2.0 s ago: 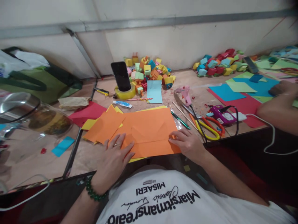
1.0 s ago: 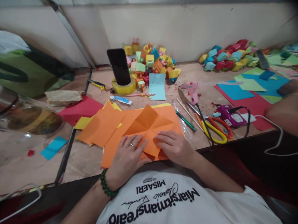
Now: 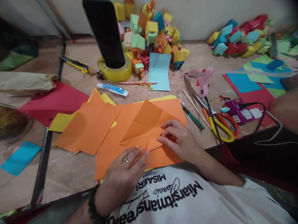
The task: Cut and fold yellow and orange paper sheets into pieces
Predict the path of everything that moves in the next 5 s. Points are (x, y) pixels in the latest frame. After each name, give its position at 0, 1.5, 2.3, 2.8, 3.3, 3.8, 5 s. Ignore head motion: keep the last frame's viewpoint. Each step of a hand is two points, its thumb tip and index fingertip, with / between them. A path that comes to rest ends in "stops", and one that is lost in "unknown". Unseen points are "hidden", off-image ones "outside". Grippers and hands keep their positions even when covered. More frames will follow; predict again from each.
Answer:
left hand: (146, 162)/(149, 153) (143, 163)/(147, 152) (145, 164)/(148, 153) (154, 170)/(150, 149) (150, 171)/(149, 150) (148, 170)/(148, 150) (161, 172)/(153, 146)
right hand: (160, 136)/(164, 139) (161, 135)/(163, 138) (167, 139)/(168, 119) (169, 140)/(161, 139) (171, 142)/(163, 144) (171, 141)/(163, 142) (170, 153)/(166, 155)

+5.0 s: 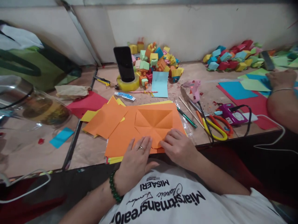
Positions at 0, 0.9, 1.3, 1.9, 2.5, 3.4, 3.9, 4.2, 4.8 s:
left hand: (158, 163)/(152, 140) (153, 162)/(153, 148) (151, 158)/(152, 149) (151, 156)/(154, 145) (150, 155)/(154, 149) (151, 156)/(155, 147) (151, 157)/(155, 147) (152, 155)/(155, 149) (149, 145)/(154, 143)
right hand: (164, 143)/(162, 146) (157, 132)/(162, 133) (157, 131)/(161, 133) (156, 131)/(161, 133) (156, 131)/(161, 133) (165, 134)/(165, 115) (167, 130)/(168, 113) (175, 126)/(176, 111) (175, 134)/(168, 125)

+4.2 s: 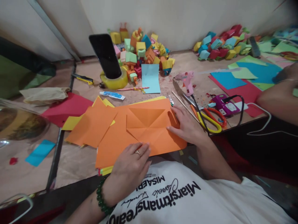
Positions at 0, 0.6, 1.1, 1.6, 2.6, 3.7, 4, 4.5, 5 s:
orange origami paper square: (147, 124) (147, 124) (147, 124) (153, 121) (148, 125) stops
left hand: (149, 159)/(152, 151) (145, 148)/(150, 145) (147, 144)/(151, 147) (141, 136)/(146, 134) (149, 154)/(150, 146) (151, 153)/(152, 149) (151, 154)/(153, 147) (151, 155)/(152, 147) (157, 157)/(155, 145)
right hand: (170, 124)/(170, 108) (171, 133)/(163, 124) (170, 129)/(162, 126) (171, 126)/(165, 129) (160, 132)/(160, 134) (150, 129)/(158, 130) (151, 129)/(157, 128) (163, 128)/(161, 110) (158, 133)/(159, 111)

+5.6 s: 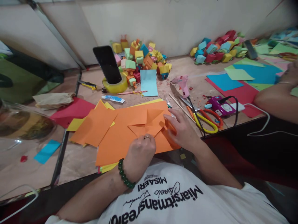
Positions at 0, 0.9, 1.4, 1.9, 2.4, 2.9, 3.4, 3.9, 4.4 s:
left hand: (142, 141)/(147, 143) (146, 149)/(148, 142) (145, 152)/(147, 145) (143, 151)/(148, 144) (143, 151)/(148, 145) (143, 151)/(149, 147) (143, 152)/(150, 146) (149, 153)/(151, 147) (150, 154)/(151, 149)
right hand: (171, 127)/(162, 117) (163, 136)/(158, 139) (152, 130)/(155, 131) (151, 130)/(155, 131) (151, 130)/(154, 130) (152, 130)/(155, 130) (158, 127)/(160, 129) (158, 128)/(159, 126) (160, 126)/(161, 128)

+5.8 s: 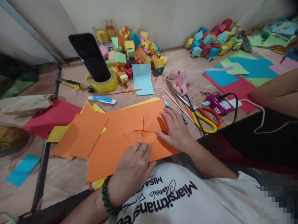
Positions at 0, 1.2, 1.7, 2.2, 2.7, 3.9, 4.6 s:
orange origami paper square: (142, 130) (143, 130) (143, 130) (143, 130) (144, 128) (139, 128) (141, 123)
left hand: (153, 159)/(152, 146) (151, 162)/(150, 149) (150, 166)/(149, 149) (153, 164)/(150, 148) (152, 170)/(150, 147) (137, 130)/(132, 122) (133, 120)/(137, 120)
right hand: (158, 130)/(159, 115) (155, 137)/(155, 112) (155, 136)/(155, 111) (156, 135)/(157, 110) (159, 132)/(160, 111) (153, 128)/(150, 122) (151, 126)/(152, 112)

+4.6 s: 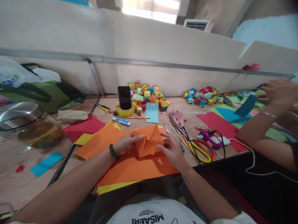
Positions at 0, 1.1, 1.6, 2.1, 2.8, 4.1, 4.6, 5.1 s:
orange origami paper square: (149, 141) (139, 120) (139, 121) (139, 123) (139, 125) (140, 128) (139, 130) (140, 133)
left hand: (145, 136)/(146, 138) (135, 130)/(136, 120) (136, 126)/(134, 124) (136, 126)/(135, 126) (138, 127)/(138, 127) (136, 126)/(136, 129) (136, 128)/(135, 131) (141, 134)/(141, 137)
right hand: (156, 145)/(158, 134) (143, 127)/(141, 126) (143, 124)/(147, 119) (143, 125)/(146, 124) (142, 127)/(143, 128) (147, 128)/(145, 127) (148, 132)/(145, 132) (141, 138)/(142, 137)

